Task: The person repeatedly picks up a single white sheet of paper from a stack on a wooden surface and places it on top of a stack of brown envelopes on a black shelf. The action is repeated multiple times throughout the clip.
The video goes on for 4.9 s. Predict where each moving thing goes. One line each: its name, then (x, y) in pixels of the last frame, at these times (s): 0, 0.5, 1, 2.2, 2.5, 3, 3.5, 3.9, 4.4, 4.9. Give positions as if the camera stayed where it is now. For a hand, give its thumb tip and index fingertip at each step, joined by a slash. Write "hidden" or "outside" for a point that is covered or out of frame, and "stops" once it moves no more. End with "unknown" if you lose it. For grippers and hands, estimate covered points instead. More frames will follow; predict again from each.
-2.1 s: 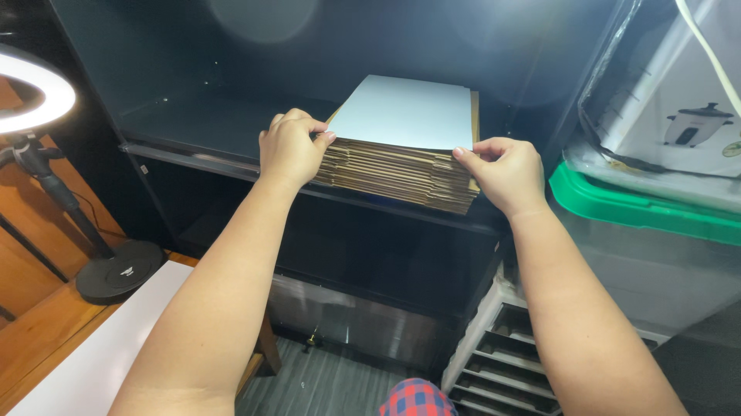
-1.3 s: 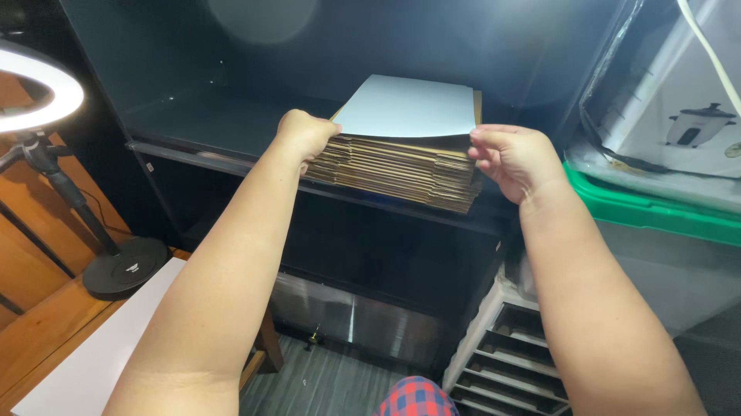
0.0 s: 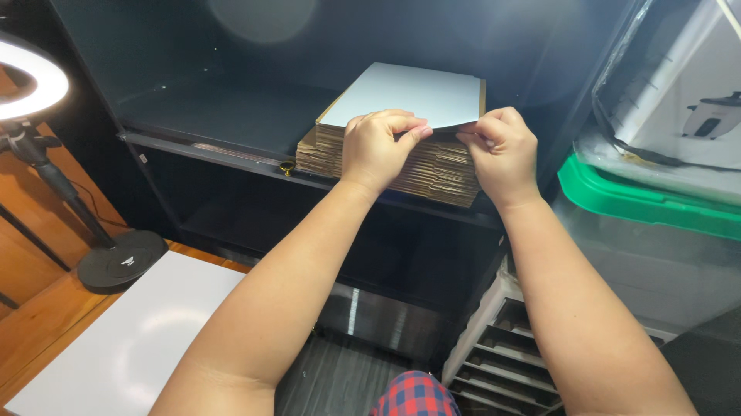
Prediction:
left hand: (427, 128)/(428, 123) (430, 130)/(426, 125) (423, 137)/(408, 121) (338, 129)/(333, 111) (333, 126)/(332, 111) (332, 125)/(332, 112) (327, 122)/(333, 112) (326, 121)/(332, 114) (316, 174)/(316, 157) (159, 366)/(147, 355)
right hand: (466, 129)/(462, 127) (466, 130)/(465, 132) (468, 134)/(471, 137) (471, 136)/(482, 126) (475, 140)/(480, 130) (472, 146)/(470, 138) (471, 146)/(471, 140) (469, 146)/(467, 142) (477, 160)/(479, 154) (335, 248)/(329, 251)

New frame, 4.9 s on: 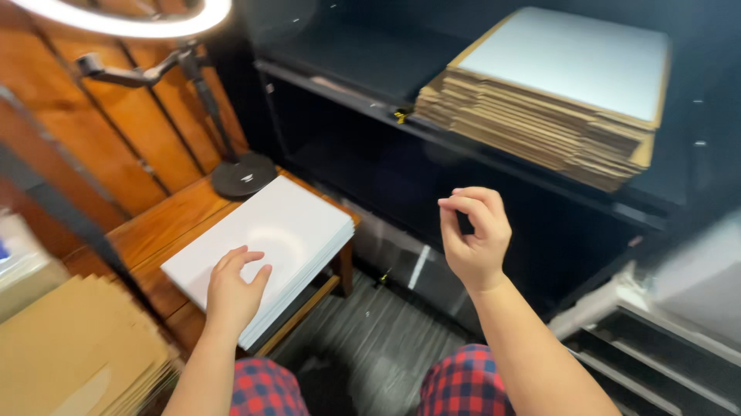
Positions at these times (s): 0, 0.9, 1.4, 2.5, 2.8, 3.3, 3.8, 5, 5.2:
white paper sheet: (262, 246) (262, 246) (262, 246) (262, 246) (243, 244) (240, 245) (235, 253) (267, 241) (270, 240)
left hand: (269, 269)/(261, 258) (264, 306)/(256, 286) (266, 306)/(257, 286) (267, 302)/(255, 284) (259, 296)/(258, 295) (209, 302)/(179, 299) (175, 295)/(163, 294) (217, 273)/(218, 266) (223, 272)/(221, 263)
right hand: (446, 201)/(441, 203) (345, 240)/(354, 220) (351, 226)/(349, 216) (290, 280)/(289, 275) (276, 280)/(277, 280) (258, 289)/(281, 274) (291, 278)/(290, 259) (341, 254)/(342, 248) (345, 255)/(346, 245)

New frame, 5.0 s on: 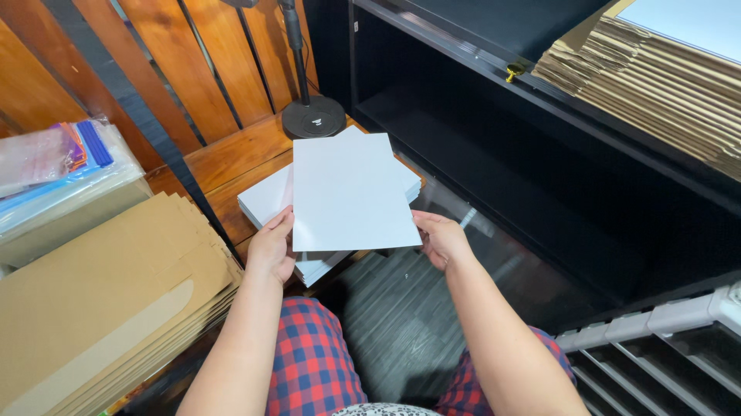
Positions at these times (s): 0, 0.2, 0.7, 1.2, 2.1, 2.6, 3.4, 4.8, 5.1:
white paper sheet: (350, 191) (354, 190) (372, 170) (534, 63) outside outside outside outside outside
left hand: (291, 214)/(291, 207) (299, 214)/(296, 204) (304, 199)/(300, 174) (400, 88)/(404, 57) outside (725, 35)/outside (701, 38)/outside (630, 40)/(645, 11) (605, 99)/(607, 36)
right hand: (410, 216)/(411, 210) (415, 217)/(416, 207) (445, 207)/(447, 183) (678, 157)/(696, 112) outside outside outside outside outside

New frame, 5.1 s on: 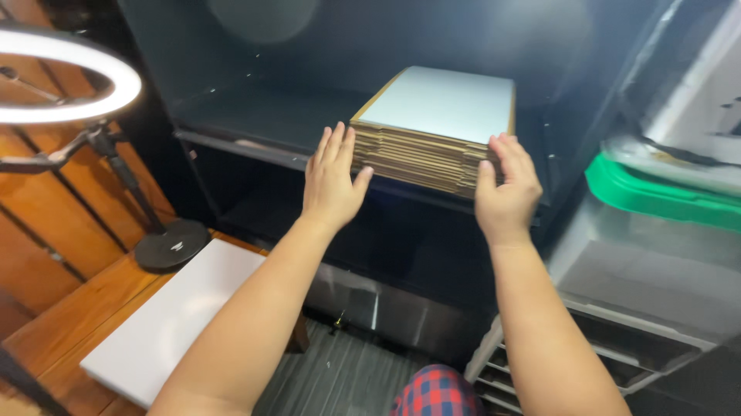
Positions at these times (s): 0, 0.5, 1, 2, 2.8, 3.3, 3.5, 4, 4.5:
white paper sheet: (179, 321) (179, 321) (179, 321) (179, 321) (89, 349) (86, 344) (56, 352) (87, 344) (88, 350)
left hand: (369, 171)/(352, 132) (251, 314)/(230, 297) (212, 379)/(190, 359) (200, 386)/(190, 361) (190, 380)/(187, 378) (183, 366)/(183, 361) (132, 377)/(95, 368) (128, 382)/(96, 385) (122, 382)/(65, 399)
right hand: (487, 162)/(491, 140) (344, 239)/(340, 235) (252, 357)/(238, 340) (238, 380)/(219, 355) (229, 369)/(225, 359) (188, 354)/(204, 346) (174, 366)/(198, 343) (192, 368)/(210, 342) (224, 365)/(229, 341)

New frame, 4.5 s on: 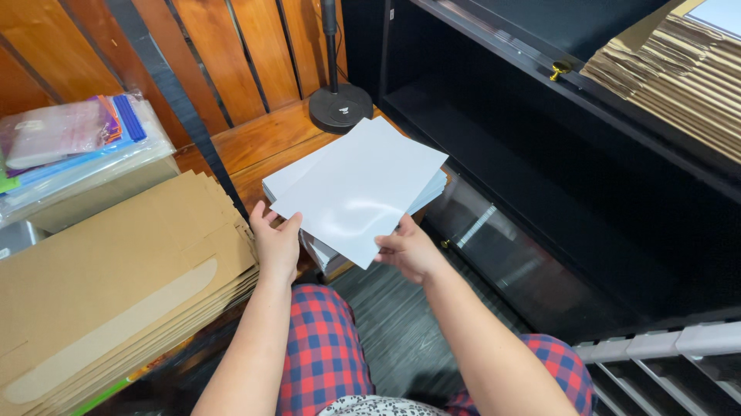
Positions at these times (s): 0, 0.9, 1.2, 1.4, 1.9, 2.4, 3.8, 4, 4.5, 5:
white paper sheet: (360, 188) (369, 194) (374, 190) (377, 189) (378, 187) (379, 185) (462, 72) (573, 9) outside outside
left hand: (299, 214)/(258, 207) (316, 243)/(295, 232) (325, 241)/(310, 234) (335, 242)/(320, 234) (344, 237)/(317, 216) (348, 239)/(321, 220) (399, 173)/(359, 102) (470, 120)/(438, 46) (701, 27)/outside outside
right hand: (375, 239)/(382, 220) (413, 239)/(413, 213) (424, 228)/(426, 204) (430, 220)/(431, 205) (429, 241)/(435, 225) (436, 236)/(440, 226) (564, 173)/(569, 144) (665, 152)/(680, 116) outside outside

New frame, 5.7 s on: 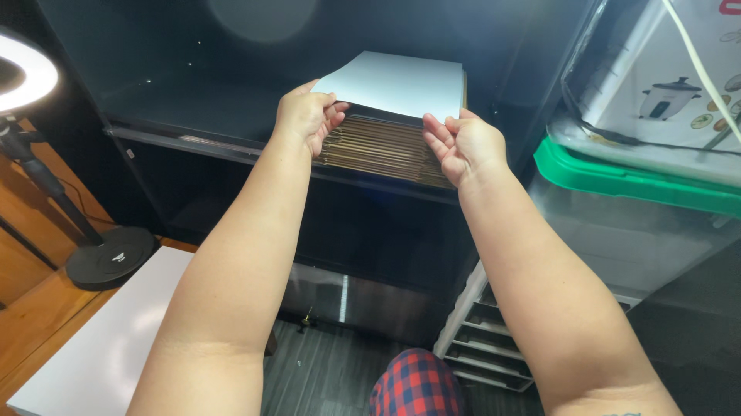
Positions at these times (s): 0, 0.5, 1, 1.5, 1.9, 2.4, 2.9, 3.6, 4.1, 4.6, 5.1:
left hand: (332, 94)/(320, 81) (331, 98)/(316, 88) (335, 100)/(321, 91) (337, 105)/(320, 97) (330, 112)/(319, 104) (329, 109)/(320, 106) (335, 126)/(318, 108) (134, 373)/(118, 365) (169, 408)/(135, 388) (165, 405)/(134, 390) (99, 392)/(73, 381)
right hand: (452, 123)/(462, 113) (454, 124)/(463, 117) (456, 123)/(462, 115) (446, 132)/(459, 122) (449, 134)/(462, 127) (449, 132)/(463, 127) (449, 146)/(465, 130) (314, 253)/(313, 247) (222, 351)/(212, 333) (207, 391)/(174, 364) (205, 393)/(175, 366)

